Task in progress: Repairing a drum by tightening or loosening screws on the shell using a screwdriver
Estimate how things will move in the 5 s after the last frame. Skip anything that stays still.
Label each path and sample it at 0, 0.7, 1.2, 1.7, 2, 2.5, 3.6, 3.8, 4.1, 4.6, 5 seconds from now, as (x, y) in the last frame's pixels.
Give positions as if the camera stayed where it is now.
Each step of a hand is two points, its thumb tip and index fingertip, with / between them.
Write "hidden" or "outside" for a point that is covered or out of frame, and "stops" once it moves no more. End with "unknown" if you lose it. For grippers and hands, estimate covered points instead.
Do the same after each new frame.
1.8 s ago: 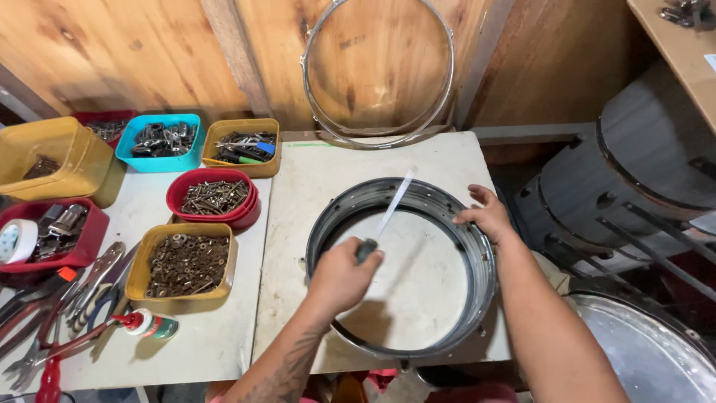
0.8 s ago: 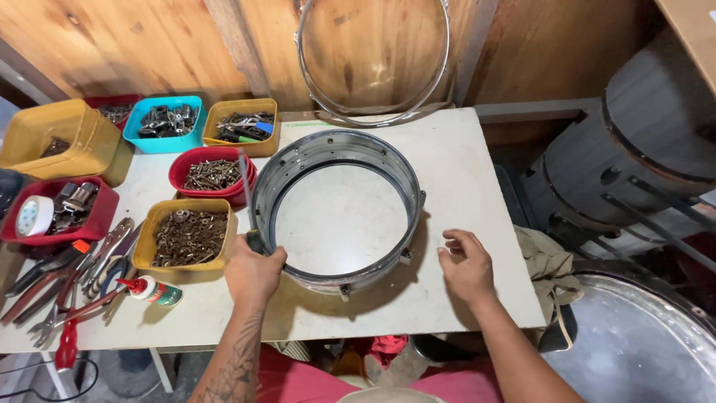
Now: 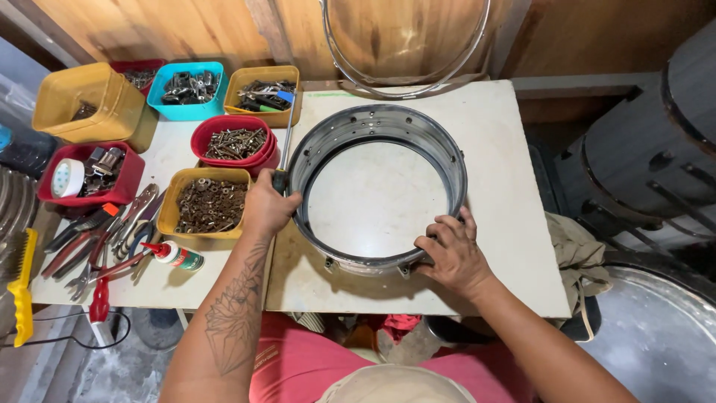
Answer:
gray metal drum shell: (376, 188) (377, 189) (378, 189) (376, 191) (377, 190) (377, 187) (398, 213) (393, 209) stops
dark-handled screwdriver: (284, 157) (287, 159) (286, 161) (288, 163) (291, 167) (316, 201) (402, 208) (407, 197) (396, 191) stops
left hand: (299, 194)/(283, 181) (299, 195)/(283, 182) (298, 195)/(281, 180) (298, 193)/(276, 178) (294, 192)/(281, 182) (308, 223)/(305, 219) (389, 230)/(382, 226) (397, 216)/(389, 212) (388, 213)/(382, 210) stops
right hand: (407, 272)/(421, 242) (408, 269)/(425, 246) (409, 264)/(425, 246) (405, 292)/(412, 236) (397, 280)/(434, 254) (423, 228)/(439, 233) (448, 153)/(447, 136) (438, 142)/(436, 127) (455, 173)/(465, 145) (451, 178)/(457, 171) (450, 179)/(457, 170)

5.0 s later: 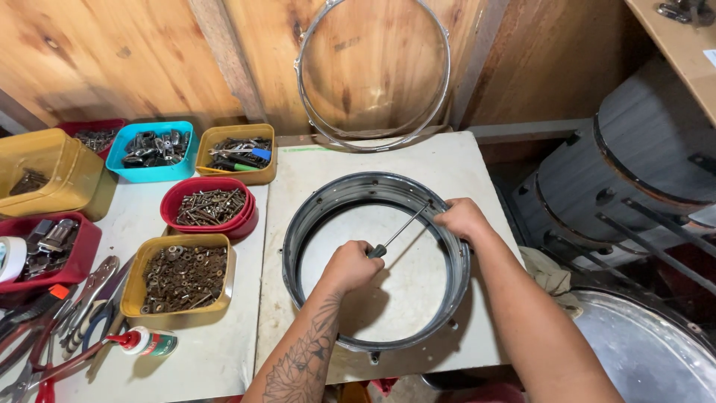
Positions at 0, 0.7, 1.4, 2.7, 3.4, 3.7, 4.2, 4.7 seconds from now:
gray metal drum shell: (376, 261) (375, 260) (377, 260) (388, 263) (389, 261) (385, 262) stops
left hand: (380, 267)/(374, 261) (378, 259)/(374, 255) (392, 265)/(395, 274) (390, 251)/(395, 268) (393, 250)/(396, 268) (395, 249)/(400, 267) (391, 247)/(389, 267) (390, 246)/(390, 265)
right hand: (432, 225)/(436, 215) (431, 222)/(437, 214) (431, 217)/(431, 213) (437, 209)/(425, 197) (418, 200)/(423, 189) (394, 173)/(413, 174) (415, 196)/(417, 202) (404, 173)/(409, 188)

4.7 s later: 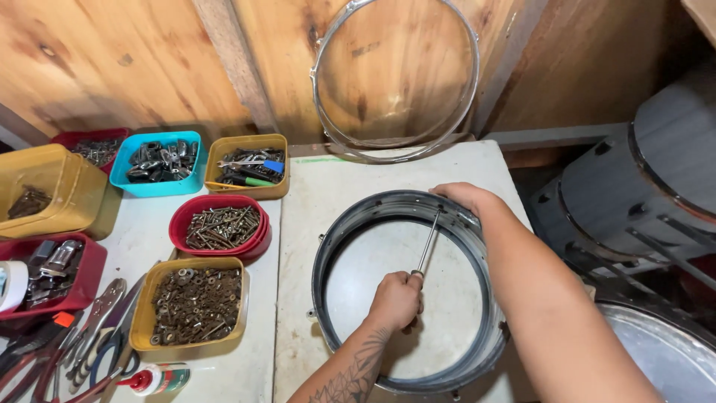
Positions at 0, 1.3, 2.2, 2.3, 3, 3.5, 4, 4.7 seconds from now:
gray metal drum shell: (408, 290) (408, 292) (409, 292) (409, 293) (410, 293) (411, 292) (410, 292) (423, 297)
left hand: (418, 273)/(419, 294) (425, 282)/(426, 302) (419, 283)/(423, 300) (424, 283)/(427, 300) (422, 281)/(425, 301) (427, 283)/(425, 299) (429, 297)/(417, 309) (423, 289)/(417, 298)
right hand: (429, 191)/(434, 205) (420, 197)/(429, 204) (416, 197)/(427, 206) (416, 198)/(427, 207) (417, 198)/(429, 207) (420, 196)/(430, 202) (481, 291)/(496, 259) (445, 222)/(439, 201)

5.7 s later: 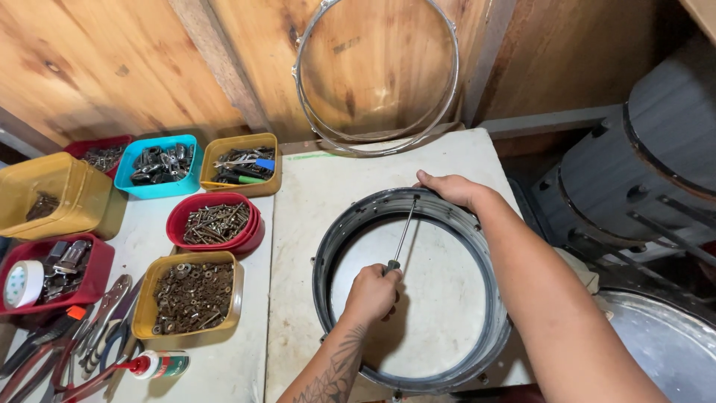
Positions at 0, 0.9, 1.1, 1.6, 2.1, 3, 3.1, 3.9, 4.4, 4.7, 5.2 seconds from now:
gray metal drum shell: (412, 290) (412, 290) (412, 290) (412, 290) (410, 291) (392, 278) stops
left hand: (402, 277)/(400, 287) (402, 277)/(399, 288) (400, 275)/(399, 287) (400, 276)/(399, 286) (404, 277)/(400, 280) (409, 263)/(410, 277) (401, 260)/(405, 276) (396, 263)/(402, 279) (396, 264)/(392, 274) (397, 262)/(396, 278) (394, 258)/(401, 274)
right hand: (405, 170)/(414, 191) (407, 171)/(411, 193) (406, 171)/(412, 193) (406, 172)/(414, 193) (412, 188)/(416, 184) (414, 175)/(426, 185) (417, 169)/(428, 184) (418, 176)/(424, 184) stops

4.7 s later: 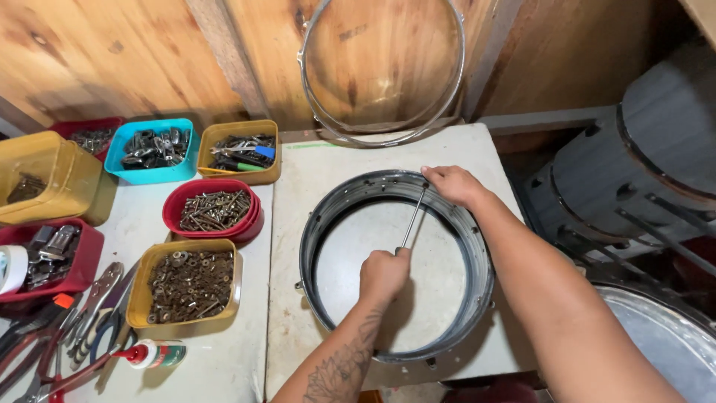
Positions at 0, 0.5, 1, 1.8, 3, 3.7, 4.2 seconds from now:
gray metal drum shell: (396, 265) (396, 265) (396, 265) (396, 266) (398, 265) (405, 264) (412, 267)
left hand: (401, 252)/(399, 268) (398, 249)/(404, 264) (399, 253)/(397, 266) (400, 249)/(409, 264) (405, 251)/(406, 266) (401, 272)/(389, 276) (403, 264)/(396, 267)
right hand: (422, 168)/(427, 175) (422, 168)/(426, 175) (422, 169)/(427, 176) (424, 167)/(429, 174) (445, 165)/(452, 159) (476, 226)/(465, 196) (449, 197)/(437, 176)

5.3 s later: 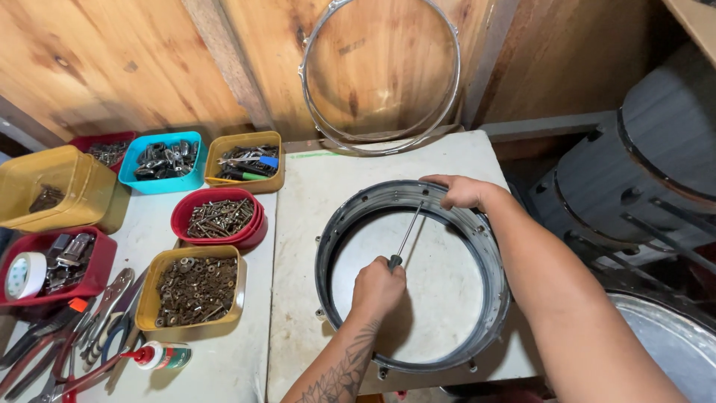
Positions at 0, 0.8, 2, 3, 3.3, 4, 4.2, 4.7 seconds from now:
gray metal drum shell: (412, 275) (410, 276) (412, 277) (410, 277) (408, 277) (402, 299) stops
dark-handled screwdriver: (398, 254) (401, 252) (410, 254) (410, 255) (412, 252) (396, 265) (398, 267) (403, 276)
left hand: (398, 270)/(390, 273) (398, 268)/(394, 272) (404, 262)/(416, 276) (419, 268)/(423, 283) (411, 262)/(418, 272) (391, 275)/(392, 280) (390, 277)/(391, 283) (396, 288)/(399, 298)
right hand: (443, 210)/(420, 183) (444, 210)/(421, 186) (444, 209)/(423, 185) (438, 208)/(422, 185) (406, 177)/(419, 180) (426, 203)/(442, 219) (459, 206)/(447, 214) (456, 212)/(449, 212)

